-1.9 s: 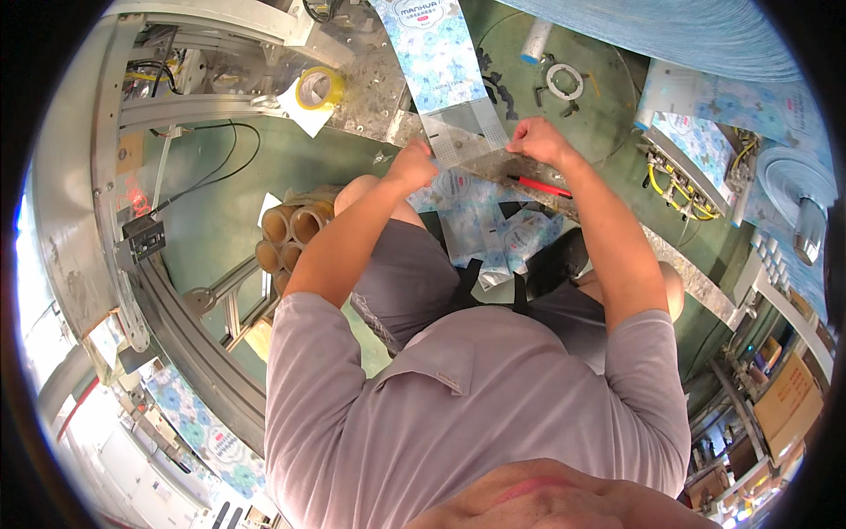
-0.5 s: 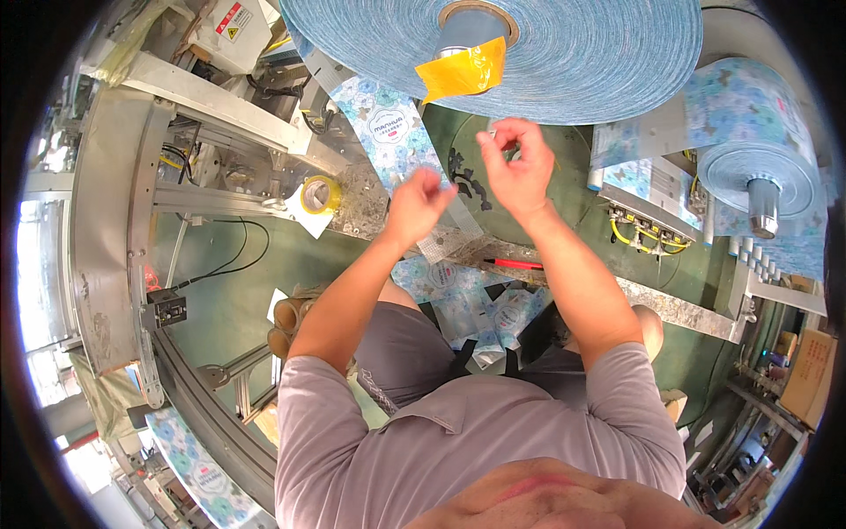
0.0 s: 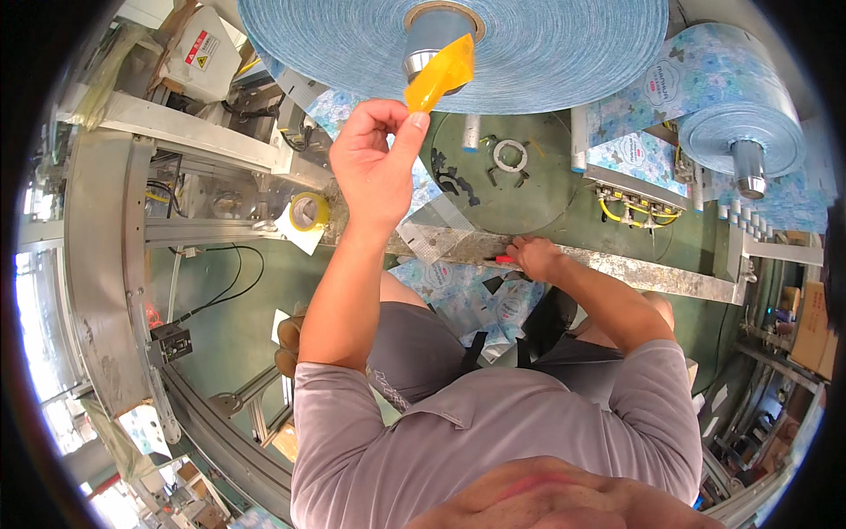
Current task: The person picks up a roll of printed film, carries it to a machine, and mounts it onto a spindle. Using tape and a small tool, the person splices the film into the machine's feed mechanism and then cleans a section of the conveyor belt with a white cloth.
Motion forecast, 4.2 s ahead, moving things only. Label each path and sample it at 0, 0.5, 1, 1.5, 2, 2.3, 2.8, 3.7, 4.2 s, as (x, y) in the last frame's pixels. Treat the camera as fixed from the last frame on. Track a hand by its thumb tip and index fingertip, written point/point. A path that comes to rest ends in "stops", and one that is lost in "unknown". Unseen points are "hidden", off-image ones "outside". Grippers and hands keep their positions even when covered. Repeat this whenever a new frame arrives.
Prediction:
large yellow tape piece: (438, 75) (433, 72) (359, 39) (451, 232) (459, 244) (450, 251) (450, 243) (456, 249) (456, 249)
red utility knife: (510, 259) (515, 101) (505, 228) (521, 265) (535, 253) stops
left hand: (421, 115)/(408, 115) (421, 100)/(411, 107) (320, 74)/(311, 84) (440, 236)/(437, 242) (446, 263)/(440, 263) (462, 284)/(453, 269) (473, 283)/(469, 259) (489, 290)/(489, 275) (493, 290)/(493, 277)
right hand: (520, 266)/(515, 254) (514, 122)/(507, 125) (506, 235)/(508, 229) (518, 260)/(517, 240) (463, 238)/(467, 234) (458, 246)/(462, 241) (488, 185)/(491, 181) (469, 89)/(484, 73) (492, 48)/(498, 47)

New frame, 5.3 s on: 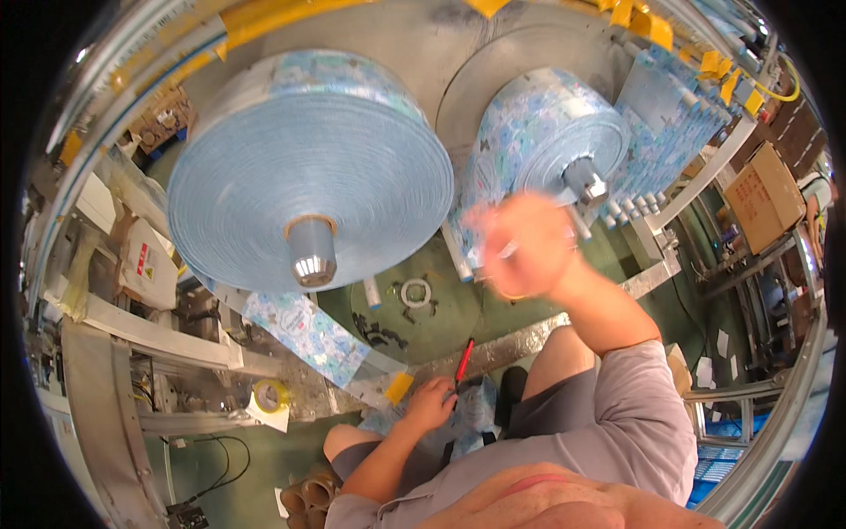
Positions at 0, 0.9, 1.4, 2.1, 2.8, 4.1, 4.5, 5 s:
crumpled blue printed film scrap: (465, 417) (465, 417) (465, 417) (465, 417) (443, 421) hidden hidden hidden
left hand: (454, 397)/(451, 388) (430, 502)/(429, 485) (403, 499)/(395, 485) outside (638, 455)/(600, 472) unknown
right hand: (490, 237)/(473, 216) (560, 340)/(552, 338) (521, 312)/(521, 310) (499, 371)/(498, 363) (435, 410)/(425, 410) unknown

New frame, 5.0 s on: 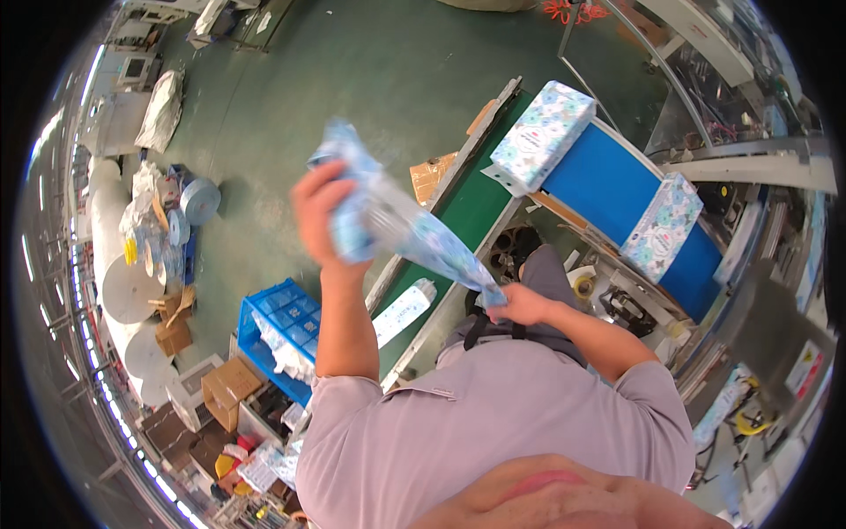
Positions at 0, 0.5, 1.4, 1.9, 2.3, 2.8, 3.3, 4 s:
crumpled blue printed film scrap: (390, 216) (518, 145) (542, 129) (429, 58) (337, 51) (349, 138) (266, 133) (233, 77)
left hand: (357, 191)/(348, 181) (470, 159)/(461, 132) (451, 142)/(466, 138) (433, 108)/(467, 95) (371, 55)/(381, 51) (358, 139)/(364, 131) (279, 126)/(282, 110) (237, 85)/(242, 66)
right hand: (489, 315)/(490, 317) (669, 190)/(635, 142) (591, 150)/(590, 134) (418, 79)/(441, 66) (344, 65)/(361, 25) (373, 163)/(382, 150) (280, 123)/(290, 112) (248, 71)/(245, 71)

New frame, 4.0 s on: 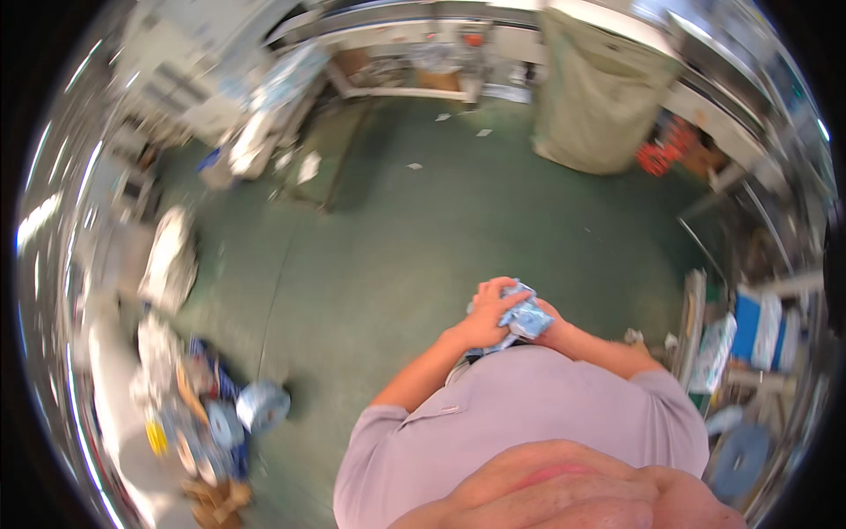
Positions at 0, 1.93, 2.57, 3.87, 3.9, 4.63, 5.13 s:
crumpled blue printed film scrap: (521, 315) (593, 63) (566, 59) (574, 74) (573, 71) (575, 51) (575, 51)
left hand: (513, 325)/(530, 294) (457, 152)/(452, 160) (473, 158)/(468, 164) (469, 115)/(464, 121) (469, 111)/(464, 117) (458, 130)/(453, 136) (351, 35)/(347, 43)
right hand: (519, 297)/(504, 295) (582, 91)/(589, 94) (575, 74)/(574, 75) (579, 102)/(583, 107) (577, 100)/(579, 102) (570, 93)/(567, 99) (562, 63)/(563, 62)

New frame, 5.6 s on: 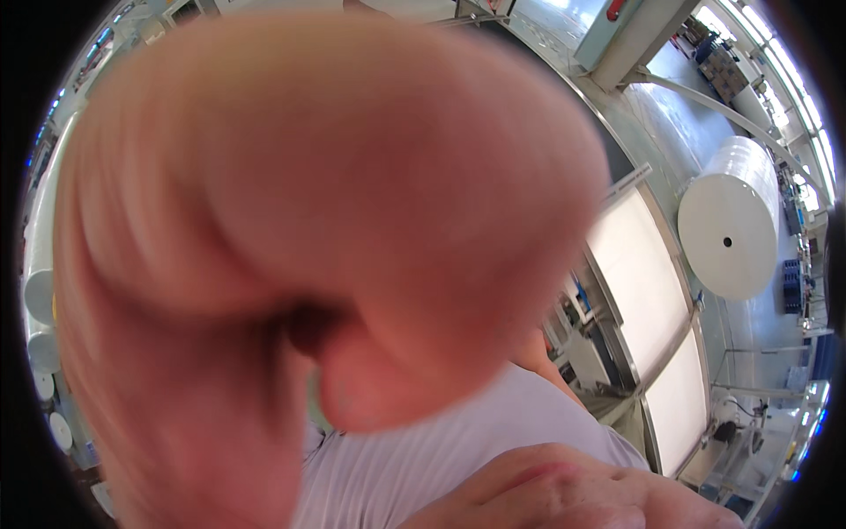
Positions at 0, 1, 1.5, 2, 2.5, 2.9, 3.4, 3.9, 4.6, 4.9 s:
left hand: (484, 499)/(419, 417) outside outside outside (500, 121)/(490, 120) (491, 127)/(476, 127) (500, 129)/(491, 128) stops
right hand: (506, 335)/(507, 330) (500, 205)/(502, 206) (474, 175)/(473, 175) (504, 183)/(505, 181) (560, 198)/(563, 202) (553, 196)/(553, 208) (556, 209)/(558, 215) stops

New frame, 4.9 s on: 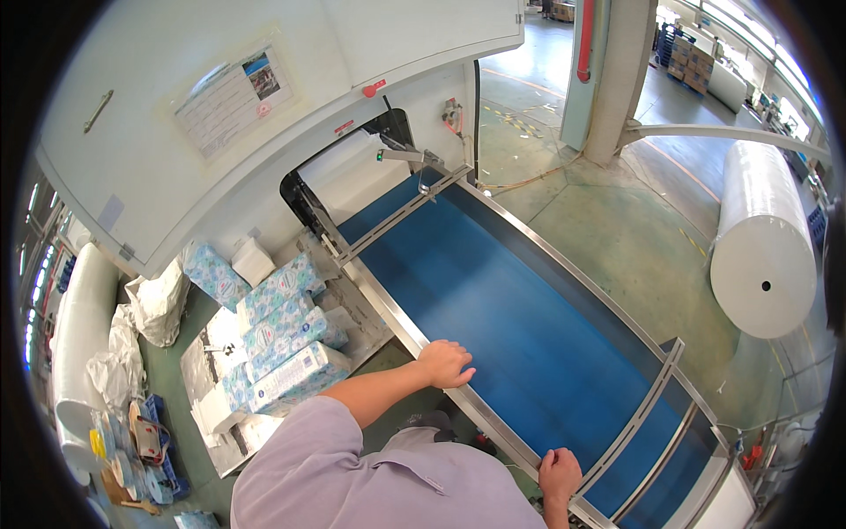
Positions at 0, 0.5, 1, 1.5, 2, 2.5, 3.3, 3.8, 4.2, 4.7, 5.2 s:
bunch of white tissue sheets: hidden hidden hidden hidden (495, 237) (522, 270) (647, 367) (671, 378) (590, 374) (721, 438) (652, 421)
left hand: (471, 371)/(462, 364) (472, 371)/(462, 365) (472, 371)/(462, 365) (473, 374)/(468, 364) (491, 262)/(493, 230) (513, 293)/(515, 265) (573, 361)/(580, 327) (584, 350)/(584, 316) (594, 383)/(603, 353) (615, 425)/(627, 391) (620, 397)/(635, 374)
right hand: (552, 453)/(553, 459) (551, 453)/(554, 460) (552, 453)/(554, 459) (551, 456)/(553, 460) (532, 394)/(535, 392) (534, 284)/(536, 278) (667, 369)/(681, 365) (689, 375)/(692, 366) (610, 345)/(614, 339) (733, 442)/(735, 430) (663, 402)/(668, 393)

